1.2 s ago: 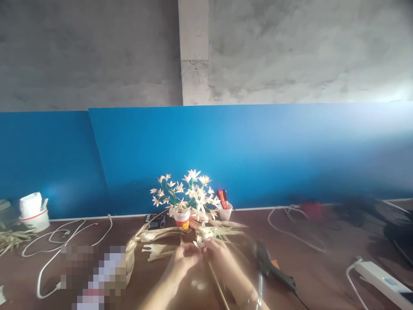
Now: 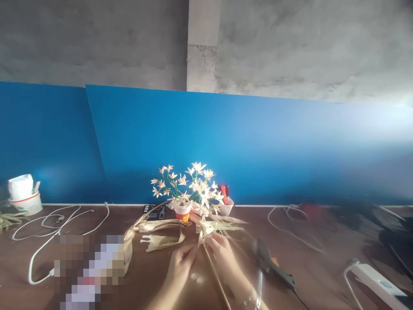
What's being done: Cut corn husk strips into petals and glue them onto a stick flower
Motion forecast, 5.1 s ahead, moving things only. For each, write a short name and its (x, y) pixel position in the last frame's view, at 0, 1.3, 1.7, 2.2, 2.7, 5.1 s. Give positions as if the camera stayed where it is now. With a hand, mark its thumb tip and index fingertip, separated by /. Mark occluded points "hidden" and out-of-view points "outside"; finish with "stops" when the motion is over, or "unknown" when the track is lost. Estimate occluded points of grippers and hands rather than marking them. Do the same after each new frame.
small corn husk flower: (201, 239) (193, 231) (192, 230) (194, 231) (193, 230) (180, 224)
black hot glue gun: (269, 263) (238, 244) (205, 254) (205, 253) (204, 253) (262, 249)
left hand: (199, 245)/(204, 250) (194, 241)/(195, 243) (191, 242)/(194, 246) (193, 243)/(196, 247) (193, 243)/(195, 246) (183, 235)/(185, 234)
right hand: (205, 236)/(207, 246) (228, 243)/(229, 247) (204, 260)/(204, 265) (204, 261)/(202, 265) (205, 260)/(202, 265) (268, 261)/(260, 248)

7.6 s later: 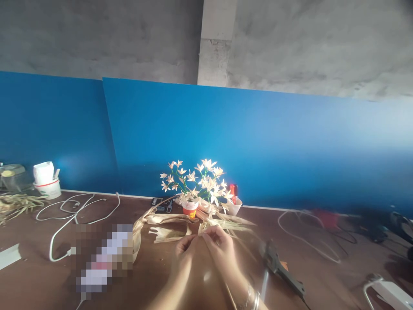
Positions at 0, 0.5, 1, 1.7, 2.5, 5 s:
small corn husk flower: (200, 231) (202, 230) (201, 230) (204, 234) (199, 239) (200, 243)
right hand: (204, 234)/(203, 236) (205, 231)/(206, 237) (203, 233)/(204, 238) (206, 232)/(205, 243) (206, 240)/(205, 251) (205, 231)/(207, 244)

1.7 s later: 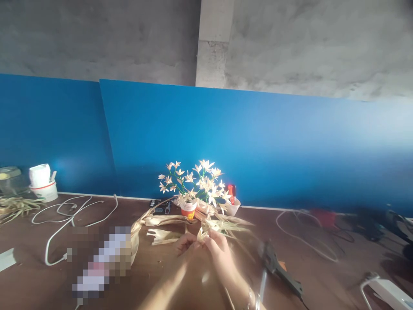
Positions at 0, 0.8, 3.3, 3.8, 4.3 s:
small corn husk flower: (202, 235) (197, 241) (198, 244) (198, 240) (207, 250)

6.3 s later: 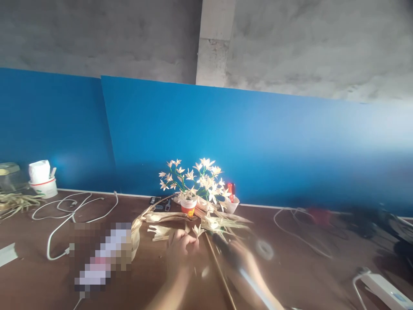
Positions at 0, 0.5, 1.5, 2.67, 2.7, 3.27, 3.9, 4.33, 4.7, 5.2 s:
black hot glue gun: (236, 253) (213, 254) (214, 254) (222, 247) (222, 247) (216, 250) stops

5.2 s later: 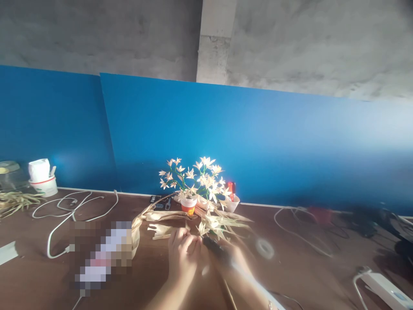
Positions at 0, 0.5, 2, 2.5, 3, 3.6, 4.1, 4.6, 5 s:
small corn husk flower: (203, 230) (203, 230) (205, 231) (211, 240) (215, 246) (203, 231) (202, 229) (202, 232) (202, 237)
black hot glue gun: (217, 251) (218, 251) (224, 247) (232, 258) (240, 251) (268, 256) (273, 262) stops
left hand: (196, 238)/(199, 242) (196, 238)/(199, 242) (196, 237)/(201, 239) (204, 244)/(203, 252) (209, 248)/(208, 256) (198, 236)/(199, 240) (198, 237)/(199, 243) (197, 239)/(199, 246) (197, 245)/(200, 249)
right hand: (210, 248)/(208, 254) (209, 248)/(207, 250) (213, 253)/(212, 254) (237, 271)/(246, 278) (243, 263)/(236, 257) (279, 273)/(273, 259) (221, 264)/(213, 267) (213, 263)/(207, 267) (213, 241)/(206, 243)

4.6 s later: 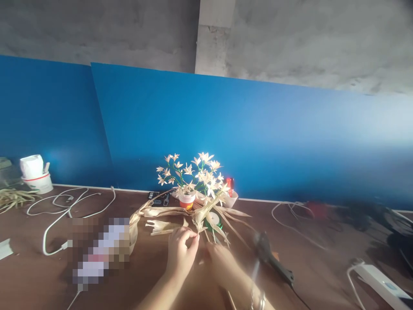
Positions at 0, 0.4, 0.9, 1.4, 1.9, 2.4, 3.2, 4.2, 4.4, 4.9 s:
small corn husk flower: (200, 227) (200, 233) (200, 234) (201, 233) (203, 232) (203, 232) (204, 230) (202, 233) (201, 231) (198, 245)
left hand: (195, 235)/(197, 241) (195, 240)/(198, 244) (194, 241)/(200, 244) (197, 241)/(202, 244) (202, 241)/(208, 242) (202, 239)/(204, 241) (206, 237)/(205, 245) unknown
right hand: (211, 257)/(205, 261) (211, 236)/(204, 239) (214, 239)/(205, 235) (212, 237)/(206, 236) (211, 236)/(206, 233) (210, 235)/(207, 232) (206, 234)/(207, 235) (211, 240)/(206, 235) (211, 227)/(208, 227) (202, 242)/(203, 241)

